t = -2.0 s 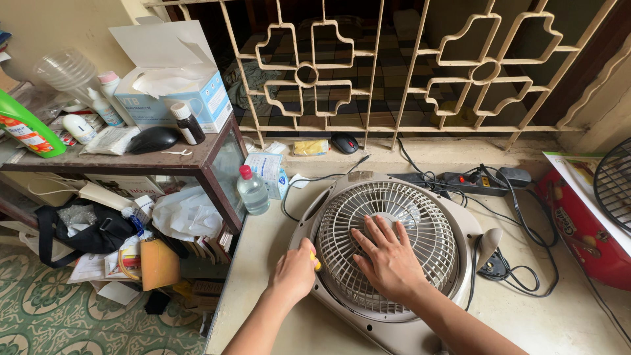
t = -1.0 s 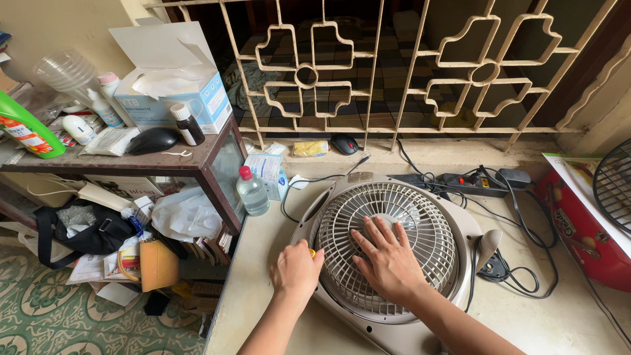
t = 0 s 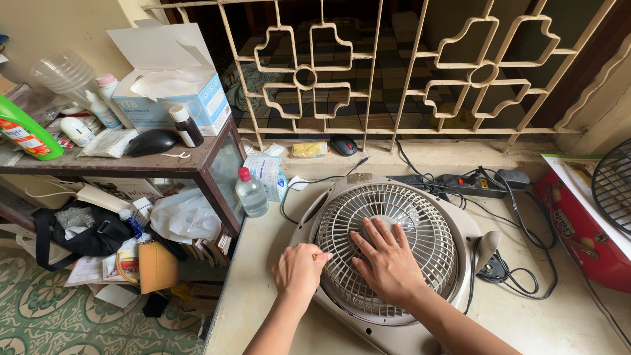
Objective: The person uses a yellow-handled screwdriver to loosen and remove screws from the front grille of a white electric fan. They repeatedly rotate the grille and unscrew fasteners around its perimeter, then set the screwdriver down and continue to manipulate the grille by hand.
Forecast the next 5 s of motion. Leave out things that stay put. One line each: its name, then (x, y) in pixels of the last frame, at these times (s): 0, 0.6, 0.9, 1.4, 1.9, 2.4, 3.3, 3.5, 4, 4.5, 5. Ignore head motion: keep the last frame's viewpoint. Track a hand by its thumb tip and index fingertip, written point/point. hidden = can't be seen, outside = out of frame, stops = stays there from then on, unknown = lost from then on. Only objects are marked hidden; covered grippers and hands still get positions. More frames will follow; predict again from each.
left hand: (328, 253)/(319, 258) (319, 264)/(314, 257) (316, 264)/(312, 257) (318, 260)/(307, 255) (321, 259)/(307, 261) (319, 253)/(307, 264) (319, 263)/(310, 253) (309, 266)/(308, 251) (319, 257)/(307, 249) (321, 255)/(303, 247) (321, 252)/(307, 253)

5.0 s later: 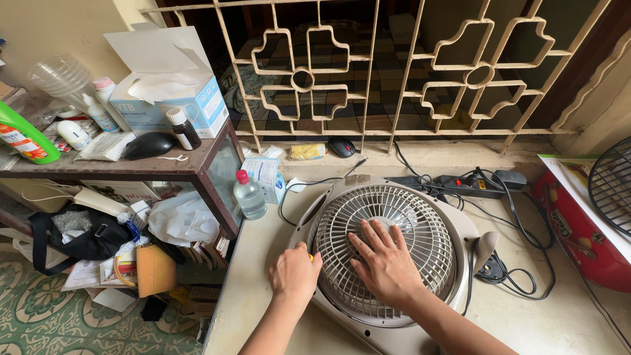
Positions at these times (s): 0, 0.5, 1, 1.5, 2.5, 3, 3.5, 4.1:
left hand: (319, 255)/(305, 256) (316, 253)/(309, 257) (323, 261)/(315, 258) (308, 264)/(304, 257) (317, 256)/(305, 258) (316, 254)/(302, 261) (321, 251)/(304, 262) (318, 243)/(298, 261)

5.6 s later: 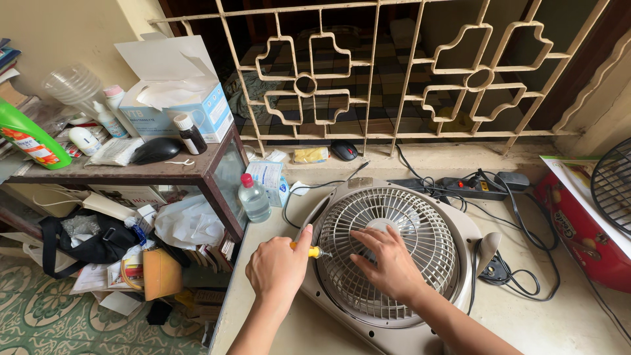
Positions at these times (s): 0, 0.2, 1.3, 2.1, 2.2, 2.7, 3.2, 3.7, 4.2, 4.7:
yellow-handled screwdriver: (311, 250) (318, 247) (334, 240) (343, 239) (344, 239) (358, 236) (375, 230) (408, 235) (452, 245) (486, 241)
small metal screw: hidden hidden (360, 240) (362, 240) (364, 241) (382, 240) (420, 219) hidden hidden hidden
left hand: (308, 228)/(294, 256) (315, 225)/(300, 252) (331, 216)/(315, 243) (338, 216)/(321, 244) (339, 215)/(322, 245) (350, 213)/(338, 242) (365, 223)/(372, 245) (403, 232)/(410, 246) (456, 247)/(452, 249) (488, 244)/(482, 246)
right hand: (352, 259)/(352, 229) (346, 265)/(346, 227) (361, 230)/(347, 236) (367, 241)/(359, 237) (369, 241)/(361, 237) (388, 235)/(381, 236) (427, 221)/(419, 222) (462, 230)/(458, 233) (524, 219)/(522, 247) (545, 233)/(546, 254)

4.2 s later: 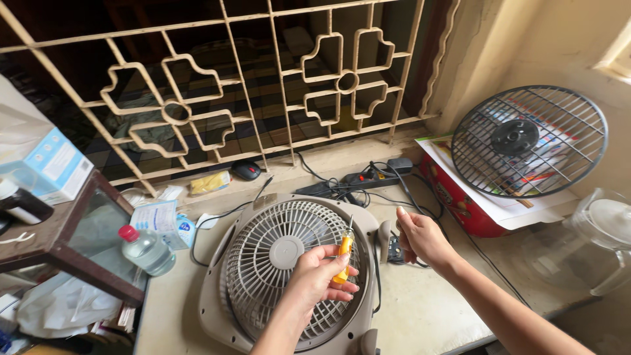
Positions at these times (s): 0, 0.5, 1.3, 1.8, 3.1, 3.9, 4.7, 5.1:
yellow-handled screwdriver: (345, 251) (373, 238) (381, 223) (386, 213) (388, 206) (389, 210) (386, 208) (391, 208)
left hand: (346, 254)/(348, 254) (374, 241)/(373, 243) (384, 225)/(380, 225) (388, 217)/(386, 217) (390, 211)/(387, 211) (392, 215)/(391, 211) (395, 213)/(380, 205) (392, 214)/(384, 206)
right hand: (400, 208)/(404, 233) (421, 214)/(426, 232) (429, 227)/(431, 230) (418, 223)/(423, 227) (406, 236)/(407, 234) (406, 238)/(406, 235) (412, 239)/(414, 235) (417, 236)/(414, 233)

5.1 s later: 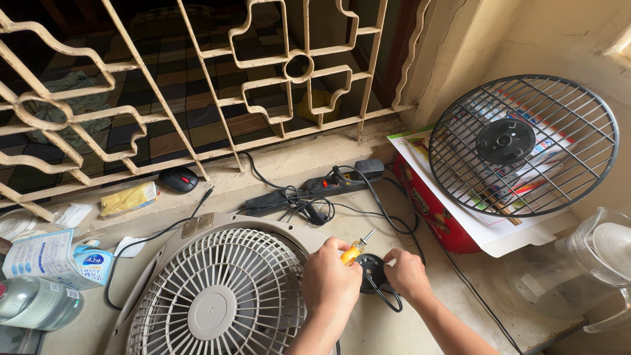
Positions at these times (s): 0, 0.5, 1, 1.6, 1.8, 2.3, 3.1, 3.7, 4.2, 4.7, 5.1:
yellow-handled screwdriver: (353, 252) (353, 252) (350, 247) (341, 237) (330, 233) (312, 242) (295, 274) (283, 271) (258, 294) (268, 290) (283, 282)
white electric box fan: (219, 314) (219, 314) (219, 314) (219, 314) (219, 314) (219, 314) (219, 314) (234, 331) (236, 332) (238, 329) (237, 326)
small round black cap: (370, 273) (374, 261) (378, 254) stops
left hand: (354, 262)/(344, 248) (355, 262)/(345, 248) (361, 247)/(349, 248) (348, 243)/(342, 243) (338, 243)/(328, 233) (320, 250)/(306, 243) (284, 291)/(278, 282) (200, 338)/(177, 327) outside/(145, 347) outside/(159, 351) outside/(164, 353)
right hand: (390, 267)/(387, 261) (395, 261)/(392, 254) (399, 254)/(397, 247) (399, 232)/(399, 232) (383, 216)/(384, 219) (329, 226)/(333, 238) (284, 257)/(295, 271) (275, 280)/(284, 270) (253, 298)/(246, 281) (258, 294)/(256, 264) (256, 291)/(280, 250)

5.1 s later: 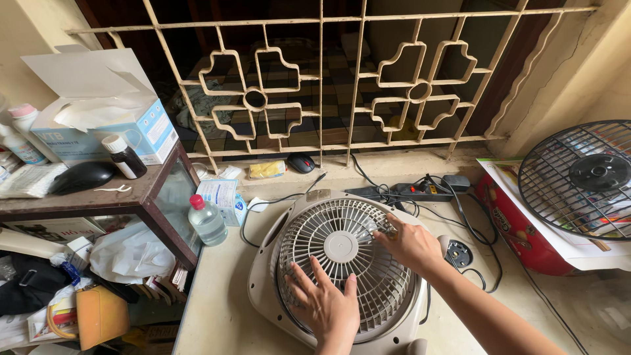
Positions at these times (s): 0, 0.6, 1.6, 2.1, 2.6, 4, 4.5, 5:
yellow-handled screwdriver: (390, 235) hidden (405, 251) hidden hidden (410, 267) (410, 271) (411, 275)
left hand: (352, 276)/(308, 257) (349, 275)/(309, 254) (340, 275)/(311, 245) (340, 271)/(307, 243) (335, 269)/(292, 251) (337, 266)/(297, 238) (337, 263)/(298, 233) (336, 264)/(301, 230)
right hand: (373, 234)/(388, 214) (377, 238)/(392, 218) (385, 250)/(401, 232) (388, 255)/(404, 234) (389, 262)/(406, 240) (389, 269)/(411, 257) (389, 271)/(411, 258) (390, 274)/(409, 270)

